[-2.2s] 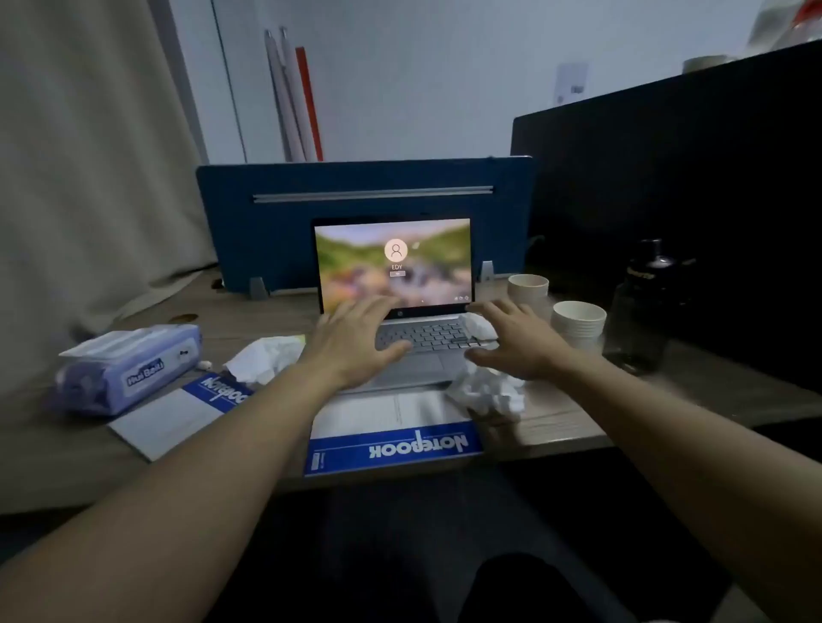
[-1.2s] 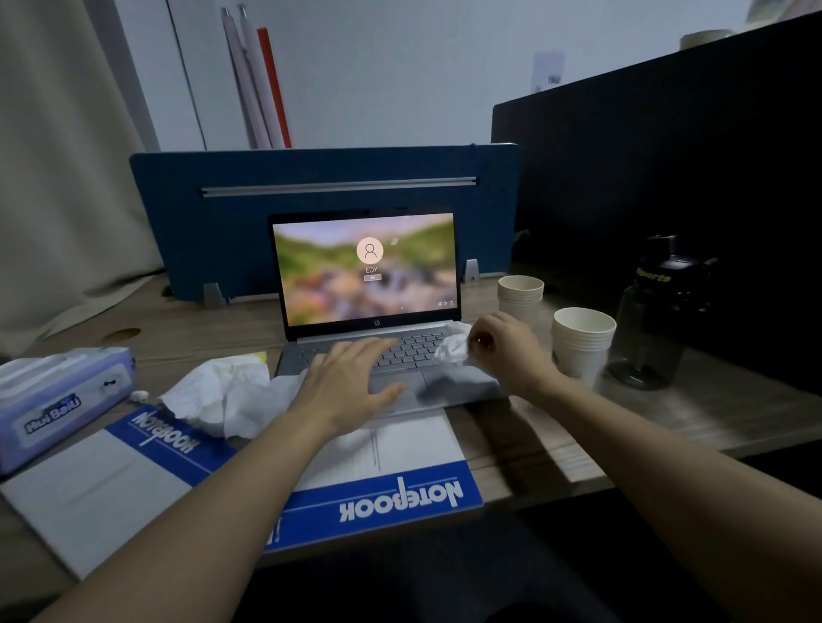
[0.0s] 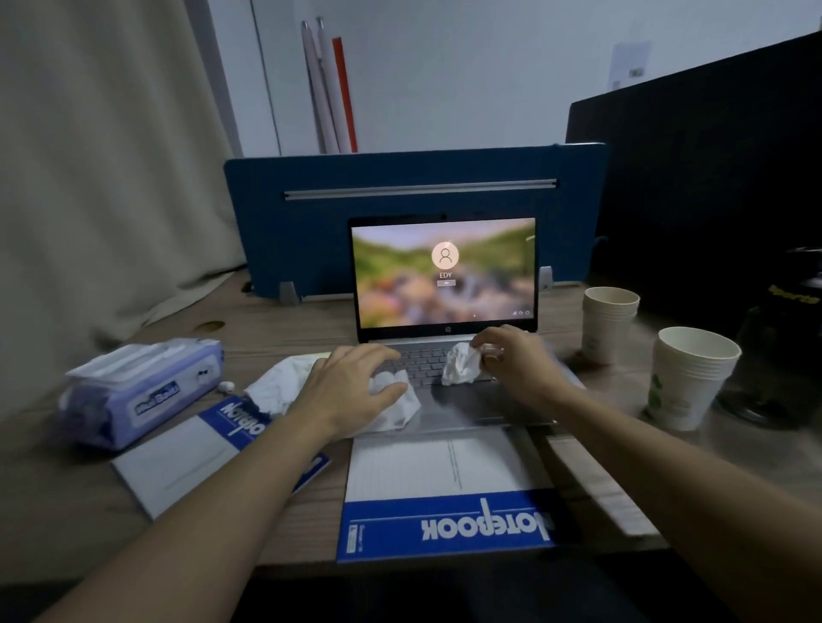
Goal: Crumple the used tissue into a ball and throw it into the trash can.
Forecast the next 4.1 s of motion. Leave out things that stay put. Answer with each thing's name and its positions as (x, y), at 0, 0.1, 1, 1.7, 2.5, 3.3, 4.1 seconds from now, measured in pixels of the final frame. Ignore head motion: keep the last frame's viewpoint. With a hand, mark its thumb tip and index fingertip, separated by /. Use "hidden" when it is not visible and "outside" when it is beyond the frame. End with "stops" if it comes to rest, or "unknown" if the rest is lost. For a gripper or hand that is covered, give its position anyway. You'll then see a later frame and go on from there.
crumpled white tissue: (461, 364) (440, 369) (371, 397) (367, 389) (359, 376) (336, 344) (343, 383)
large white tissue: (283, 383) (283, 383) (283, 383) (283, 383) (314, 380) (322, 348) hidden
left hand: (404, 380)/(399, 352) (383, 390)/(377, 360) (351, 388)/(356, 379) (333, 368)/(333, 342) (295, 374)/(292, 354) (312, 338)/(323, 327) (340, 365)/(332, 344)
right hand: (485, 364)/(473, 349) (466, 367)/(454, 352) (398, 390)/(388, 384) (362, 386)/(363, 368) (367, 376)/(356, 366) (350, 347)/(352, 332) (364, 358)/(351, 354)

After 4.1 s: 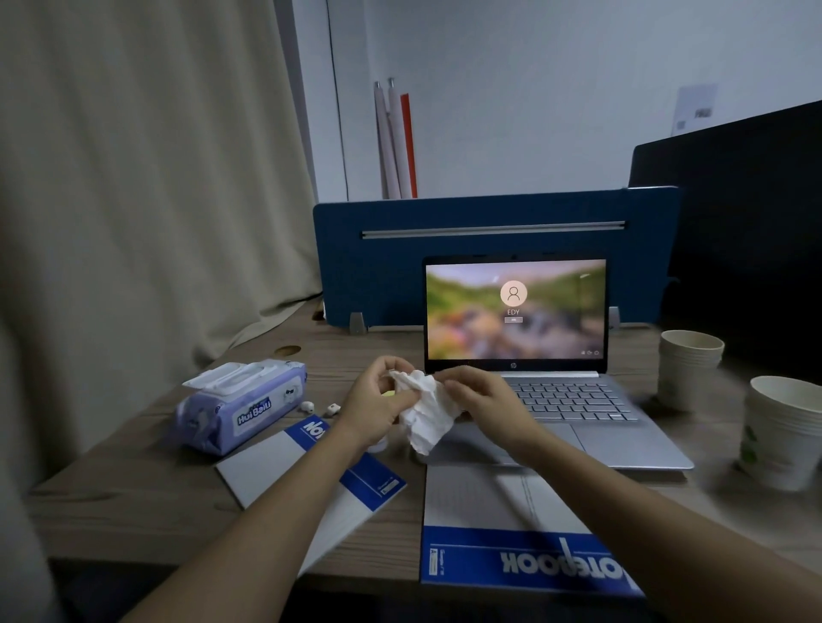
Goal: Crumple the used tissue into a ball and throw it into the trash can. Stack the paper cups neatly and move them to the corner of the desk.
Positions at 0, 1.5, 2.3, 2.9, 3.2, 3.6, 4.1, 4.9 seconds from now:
crumpled white tissue: (425, 409) outside outside outside outside outside outside hidden
left hand: (421, 392)/(413, 372) outside outside outside outside outside outside (681, 472)/(675, 439)
right hand: (442, 386)/(431, 383) outside outside outside outside outside outside (796, 501)/(812, 477)

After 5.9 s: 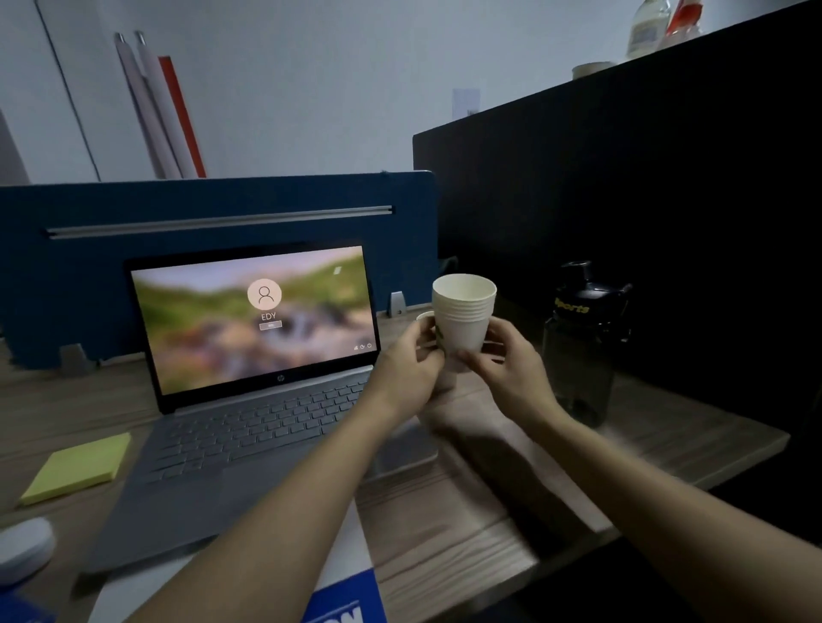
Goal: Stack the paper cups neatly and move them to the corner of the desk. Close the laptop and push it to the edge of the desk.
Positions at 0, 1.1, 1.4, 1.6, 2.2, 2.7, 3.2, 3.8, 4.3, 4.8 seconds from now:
stack of paper cups: (462, 317) (438, 325) stops
silver HP laptop: (266, 385) (266, 385) (266, 385) (266, 385) (266, 385) (266, 385) (290, 385) (290, 435) (295, 439) (295, 429)
left hand: (443, 351)/(445, 322) (408, 356)/(402, 319) (351, 370)/(359, 334) (292, 392)/(302, 352) (175, 422)/(170, 389) (131, 405)/(146, 392) (113, 399)/(138, 396) (81, 400)/(135, 398) (93, 407)/(137, 403) (100, 408)/(139, 401)
right hand: (458, 351)/(471, 317) (430, 335)/(460, 297) (418, 336)/(443, 288) (385, 349)/(403, 304) (277, 374)/(292, 326) (242, 275)/(261, 233) (227, 269)/(261, 249) (241, 426)/(273, 400) (259, 508)/(272, 449) (259, 501)/(279, 448)

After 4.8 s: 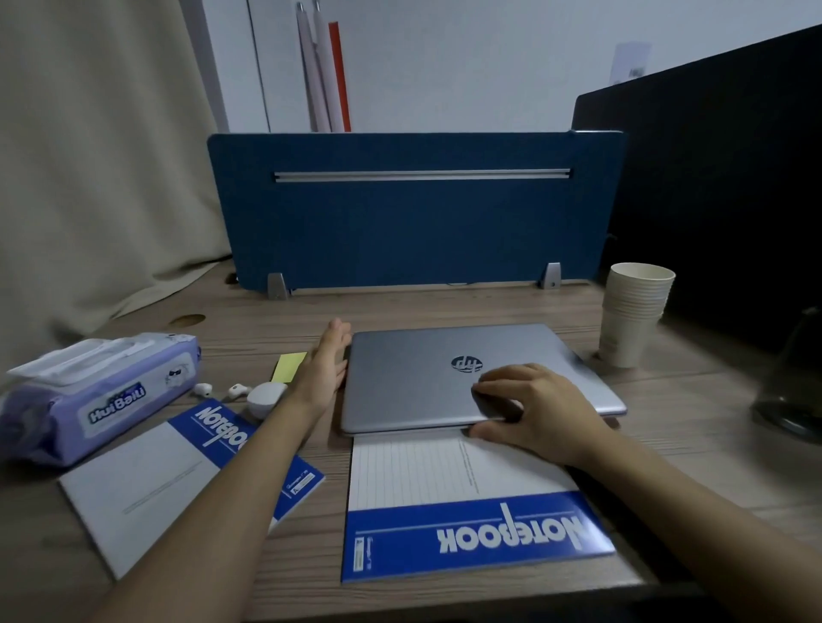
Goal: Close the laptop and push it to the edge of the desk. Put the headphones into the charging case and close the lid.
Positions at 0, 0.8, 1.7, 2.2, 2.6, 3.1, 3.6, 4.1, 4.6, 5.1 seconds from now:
silver HP laptop: (470, 375) (459, 340) (450, 311) stops
white earbud charging case: (266, 399) (266, 399) (266, 399) (266, 399) (266, 399) (266, 399) (285, 397) (317, 372) (329, 371) (339, 373)
blue and white notebook: (465, 501) (465, 501) (465, 501) (465, 501) (465, 501) (421, 441) (384, 462) stops
left hand: (335, 322)/(348, 324) (407, 405)/(377, 320) (398, 402)/(397, 352) (399, 399)/(408, 359) (395, 393)/(402, 357) (310, 352)/(318, 338) (290, 413)/(290, 378) (319, 386)/(318, 353) (335, 387)/(330, 347) (328, 373)/(331, 345)
right hand: (467, 428)/(471, 387) (451, 379)/(472, 359) (447, 333)/(464, 325) (454, 326)/(455, 333) (457, 375)/(452, 356) (438, 384)/(439, 365) (374, 360)/(382, 362) (356, 366)/(351, 367) (340, 363)/(332, 367) (347, 375)/(338, 367)

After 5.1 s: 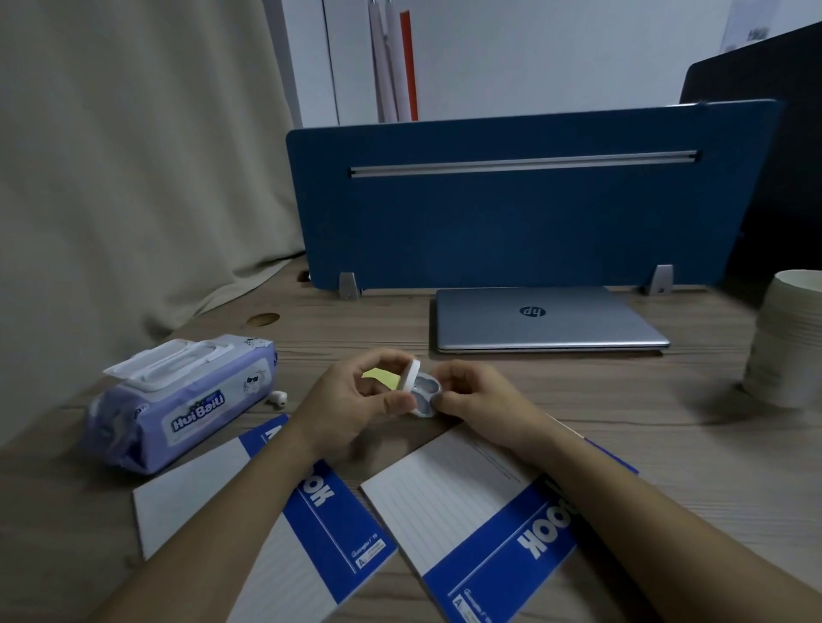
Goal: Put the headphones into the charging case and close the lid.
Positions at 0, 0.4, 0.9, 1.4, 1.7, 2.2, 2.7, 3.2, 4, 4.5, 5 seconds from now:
white earbud charging case: (420, 392) (407, 408) (415, 409) stops
white earbud: (316, 401) (316, 401) (316, 401) (316, 401) (317, 403) (361, 396) (409, 406) stops
white earbud: (277, 398) (277, 398) (277, 398) (277, 398) (277, 398) (277, 398) (277, 398) (292, 400) (315, 403) (401, 404) (416, 405)
left hand: (412, 396)/(413, 360) (387, 373)/(399, 367) (341, 355)/(348, 344) (307, 402)/(315, 369) (325, 404)/(330, 395) (363, 402)/(372, 395) (403, 404)/(418, 400) (321, 375)/(328, 361) (326, 398)/(327, 382) (408, 415)/(414, 409) (434, 403)/(442, 401)
right hand: (430, 396)/(419, 385) (423, 402)/(422, 399) (432, 394)/(427, 389) (435, 389)/(431, 381) (461, 377)/(456, 367) (464, 376)/(460, 370) stops

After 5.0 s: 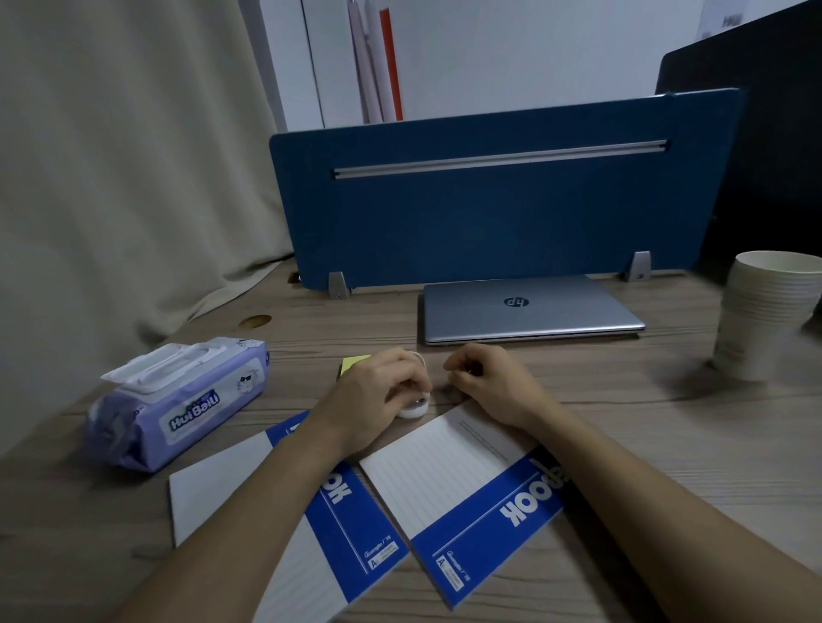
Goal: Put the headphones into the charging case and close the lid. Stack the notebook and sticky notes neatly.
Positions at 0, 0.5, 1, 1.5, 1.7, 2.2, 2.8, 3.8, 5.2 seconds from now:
blue and white notebook: (466, 492) (466, 492) (466, 492) (466, 492) (466, 492) (531, 536) (576, 587) (289, 531) (400, 362)
left hand: (420, 392)/(428, 390) (401, 384)/(416, 370) (405, 380)/(407, 364) (399, 381)/(403, 372) (419, 365)/(427, 357) (487, 478)/(468, 443) (531, 529)/(487, 523) (226, 544)/(205, 537) (362, 410)/(351, 383)
right hand: (451, 369)/(444, 364) (451, 369)/(444, 364) (454, 370)/(444, 364) (455, 372)/(445, 366) (466, 373)/(455, 368) (541, 384)/(523, 380) (651, 399)/(619, 394) (351, 462)/(349, 444) (455, 380)/(449, 362)

